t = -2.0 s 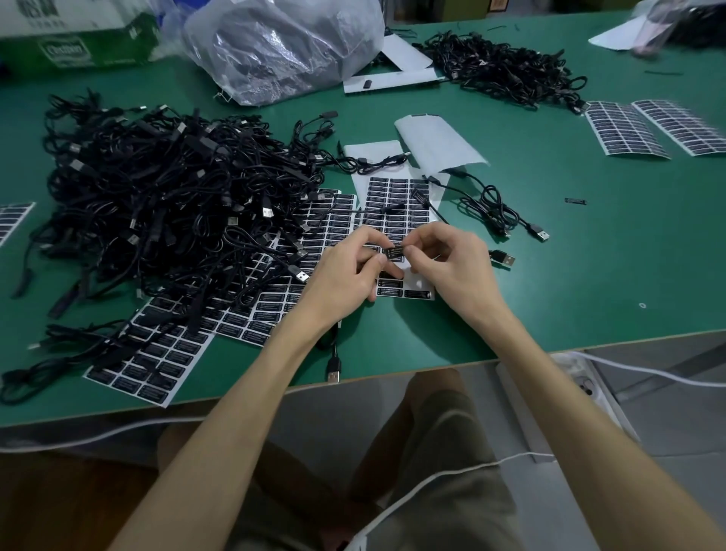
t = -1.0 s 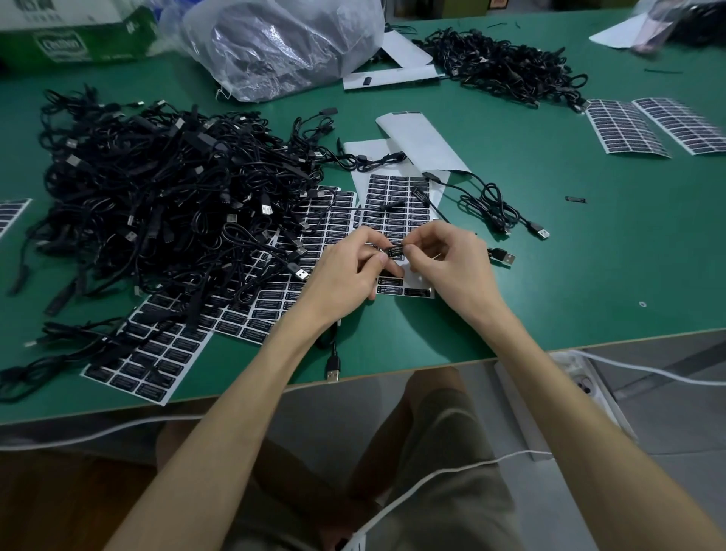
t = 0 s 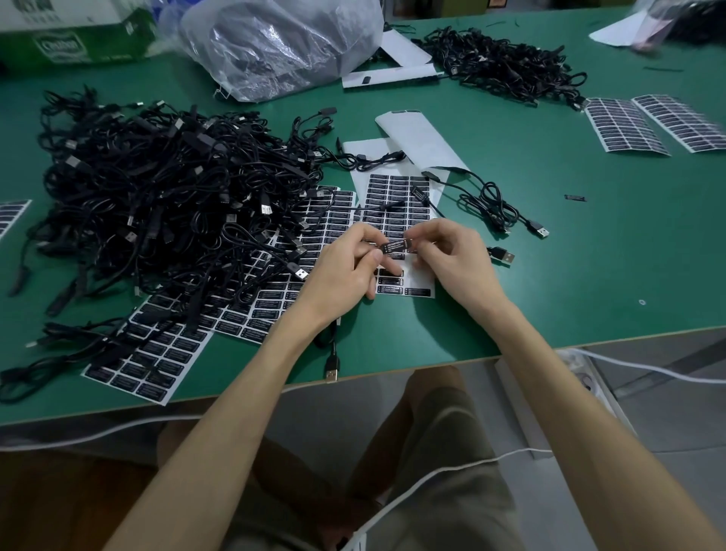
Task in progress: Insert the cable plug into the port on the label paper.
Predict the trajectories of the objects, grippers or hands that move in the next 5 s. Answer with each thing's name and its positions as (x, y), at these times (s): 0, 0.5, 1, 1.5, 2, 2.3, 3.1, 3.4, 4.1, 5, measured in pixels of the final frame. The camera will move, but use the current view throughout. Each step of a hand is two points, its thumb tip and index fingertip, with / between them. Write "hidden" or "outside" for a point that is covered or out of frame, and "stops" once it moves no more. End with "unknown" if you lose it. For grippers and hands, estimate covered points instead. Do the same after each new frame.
black USB cable: (329, 337) (328, 338) (326, 339) (326, 336) (352, 311) (397, 309) (433, 224) (430, 239) (486, 222) (486, 222)
sheet of black labels: (397, 220) (397, 220) (397, 220) (397, 220) (397, 220) (397, 220) (391, 217) (390, 221) (385, 211) (378, 222)
left hand: (376, 252)/(384, 247) (382, 253)/(392, 249) (381, 250)/(385, 260) (385, 251)/(388, 262) (368, 231)/(377, 243) (363, 228)/(366, 238) (385, 256)/(392, 247) (389, 253)/(391, 255) (367, 256)/(381, 256) (324, 199)/(325, 202)
right hand: (422, 243)/(407, 238) (406, 245)/(405, 247) (400, 249)/(399, 247) (408, 243)/(407, 237) (392, 253)/(389, 258) (387, 260)/(388, 268) (413, 220)/(411, 220) (424, 238)/(420, 230) (387, 265)/(374, 258) (375, 254)/(368, 243)

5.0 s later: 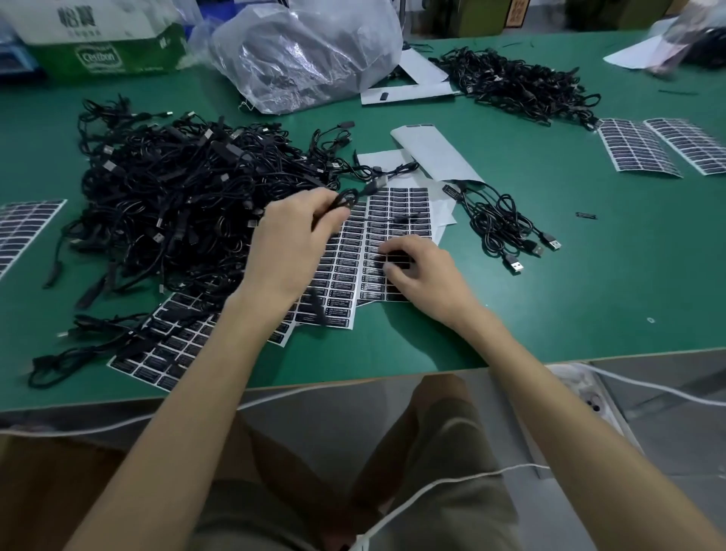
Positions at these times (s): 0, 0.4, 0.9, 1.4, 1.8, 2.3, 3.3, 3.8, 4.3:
black USB cable: (344, 200) (359, 252) (336, 237) (390, 242) (392, 244) (391, 245) (384, 241) (383, 268) (381, 262)
sheet of black labels: (396, 232) (408, 247) (408, 247) (408, 247) (408, 247) (408, 247) (390, 225) stops
left hand: (343, 208)/(343, 212) (357, 213)/(354, 226) (310, 208)/(307, 225) (378, 236)/(380, 225) (399, 248)/(397, 255) (385, 250)/(385, 255) (378, 250)/(381, 249) (389, 254)/(395, 250) (398, 253)/(399, 249)
right hand: (389, 263)/(381, 252) (406, 228)/(393, 261) (409, 244)/(399, 244) (414, 232)/(400, 236) (407, 243)/(408, 237) (412, 237)/(414, 238) (383, 271)/(395, 256) (379, 267)/(402, 243) (387, 269)/(402, 244)

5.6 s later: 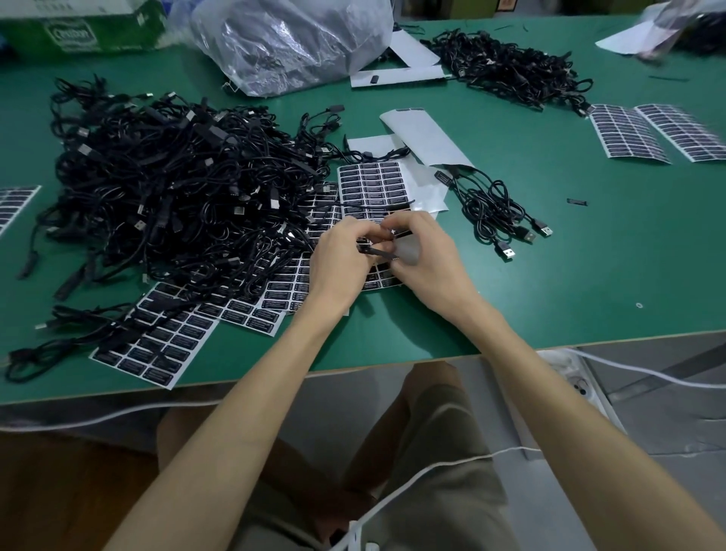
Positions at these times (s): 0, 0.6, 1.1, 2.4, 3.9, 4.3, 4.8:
sheet of black labels: (373, 208) (373, 207) (376, 205) (376, 207) (399, 244) stops
small black label sticker: hidden hidden hidden hidden (394, 229) (396, 213) (416, 210)
left hand: (392, 242)/(390, 233) (376, 255)/(389, 240) (377, 256)/(390, 240) (387, 254)/(392, 242) (389, 257)/(384, 235) (387, 253)/(380, 237) (387, 236)/(393, 241)
right hand: (400, 258)/(388, 228) (407, 262)/(386, 225) (407, 261)/(386, 222) (408, 259)/(385, 224) (401, 229)/(404, 226) (386, 248)/(408, 215) (415, 225)/(427, 213)

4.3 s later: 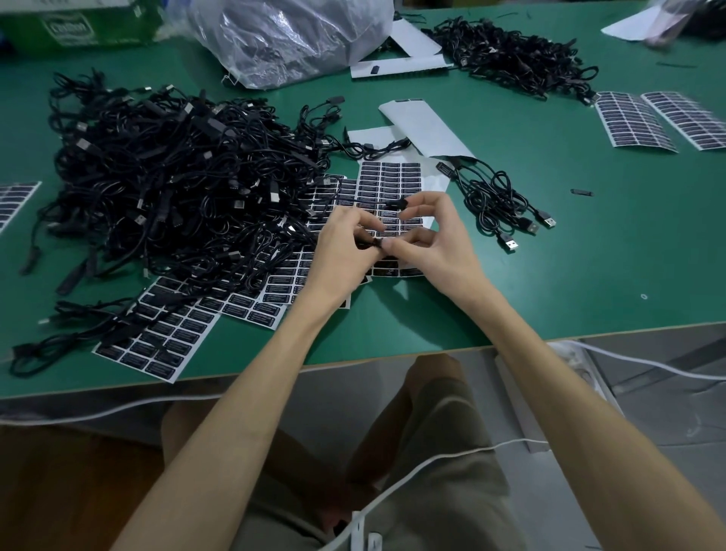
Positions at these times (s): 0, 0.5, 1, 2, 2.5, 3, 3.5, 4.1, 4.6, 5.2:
black USB cable: (377, 241) (373, 234) (388, 221) stops
small black label sticker: (397, 204) (417, 202) (405, 216) (401, 220) stops
left hand: (388, 245)/(381, 230) (388, 228)/(394, 234) (379, 220)/(385, 219) (394, 231)/(397, 218) stops
right hand: (387, 241)/(409, 206) (416, 217)/(428, 205) (412, 220)/(421, 216) (413, 223)/(422, 223) (413, 224)/(420, 223) (412, 224)/(420, 223) (408, 225)/(416, 225) stops

